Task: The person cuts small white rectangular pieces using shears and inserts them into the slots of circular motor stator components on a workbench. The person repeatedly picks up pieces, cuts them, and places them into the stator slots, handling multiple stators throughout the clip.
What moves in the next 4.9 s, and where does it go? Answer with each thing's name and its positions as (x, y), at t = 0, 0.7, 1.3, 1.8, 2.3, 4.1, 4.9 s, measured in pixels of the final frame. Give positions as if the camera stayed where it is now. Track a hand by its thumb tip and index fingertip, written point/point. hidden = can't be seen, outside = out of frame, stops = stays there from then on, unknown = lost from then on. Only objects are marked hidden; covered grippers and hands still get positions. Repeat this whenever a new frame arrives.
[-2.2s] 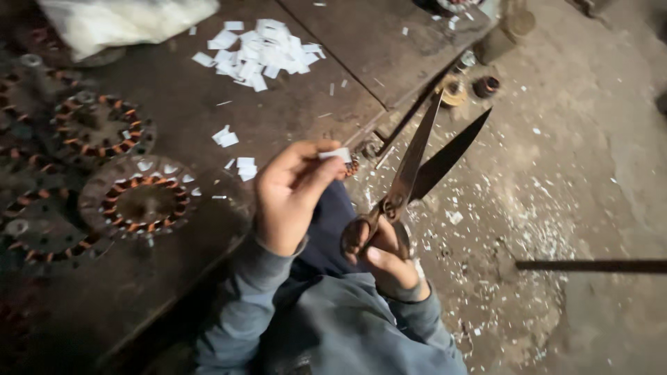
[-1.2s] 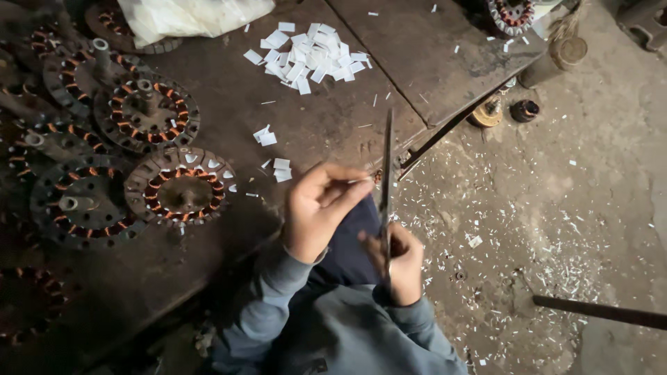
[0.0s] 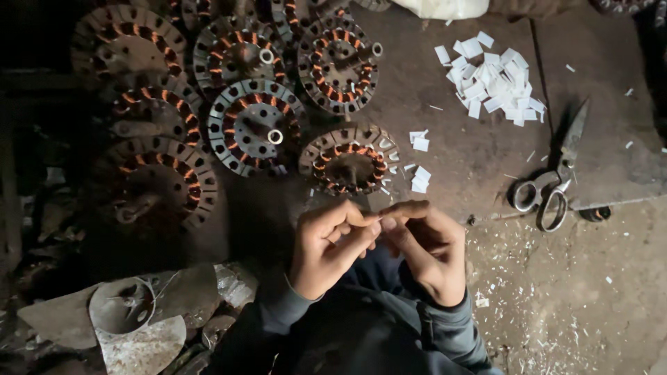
copper-wound stator with shaft: (348, 164) (348, 164) (383, 199) (382, 217) (378, 215) (365, 241) (373, 222)
small white insulation piece: (377, 219) (379, 188) (400, 199) (401, 224) (395, 222) hidden hidden
left hand: (372, 234)/(367, 234) (346, 165)/(324, 121) (369, 206)/(371, 184) (371, 227)/(378, 210) (359, 224)/(363, 206) (380, 259)/(385, 235) (368, 237)/(386, 194)
right hand: (393, 229)/(389, 220) (390, 204)/(393, 195) (402, 207)/(407, 205) (403, 225)/(415, 218) (387, 231)/(411, 223) (378, 267)/(374, 242) (404, 186)/(413, 179)

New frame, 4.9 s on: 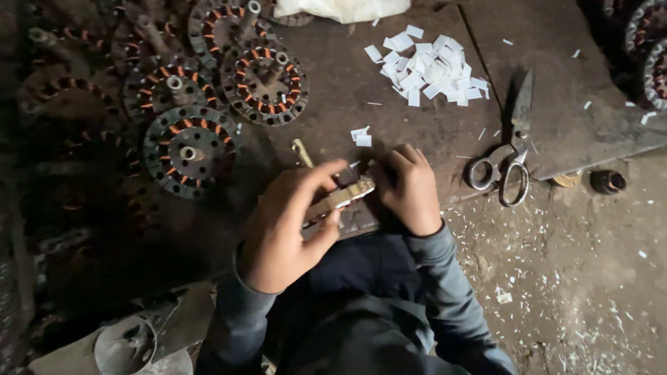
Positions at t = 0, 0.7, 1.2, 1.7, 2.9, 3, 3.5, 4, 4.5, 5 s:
copper-wound stator with shaft: (336, 199) (324, 172) (324, 172) (324, 172) (324, 209) (325, 211) (326, 219) (332, 230) (325, 189) (333, 179)
small white insulation piece: hidden (359, 136) (338, 128) (341, 203) (347, 203) (347, 206) (338, 225) hidden hidden hidden
left hand: (329, 212)/(331, 166) (334, 136)/(333, 122) (331, 132)/(330, 120) (337, 206)/(324, 207) (319, 225)/(319, 201) (318, 226)/(318, 202) (331, 234)/(317, 210) (333, 237)/(326, 218) (333, 174)/(321, 160) (336, 153)/(334, 138)
right hand: (373, 166)/(379, 157) (369, 150)/(370, 141) (349, 130)/(351, 123) (344, 221)/(344, 196) (357, 206)/(361, 194) (351, 205)/(360, 192) (345, 229)/(346, 201) (349, 224)/(358, 211) (379, 171)/(381, 152) (392, 167)/(395, 161)

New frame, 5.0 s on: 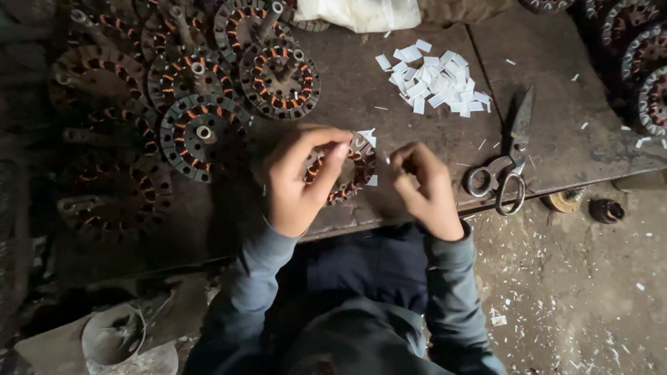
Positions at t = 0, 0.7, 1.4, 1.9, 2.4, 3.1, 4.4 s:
copper-wound stator with shaft: (340, 169) (343, 171) (343, 171) (341, 169) (365, 186) (357, 195) (343, 199)
small white insulation piece: (388, 160) (359, 139) (339, 191) (360, 143) (388, 191) (370, 204) hidden
small white insulation piece: (372, 180) (372, 180) (372, 180) (372, 180) (372, 180) (372, 180) (399, 194)
left hand: (344, 147)/(343, 134) (350, 147)/(353, 137) (333, 185)/(321, 186) (343, 151)/(341, 128) (366, 203)/(368, 180) (365, 205)/(358, 185) (336, 184)/(335, 172)
right hand: (395, 172)/(397, 166) (366, 146)/(371, 139) (341, 203)/(347, 186) (364, 141)/(369, 139) (391, 195)/(398, 186) (377, 203)/(390, 187) (395, 201)/(400, 193)

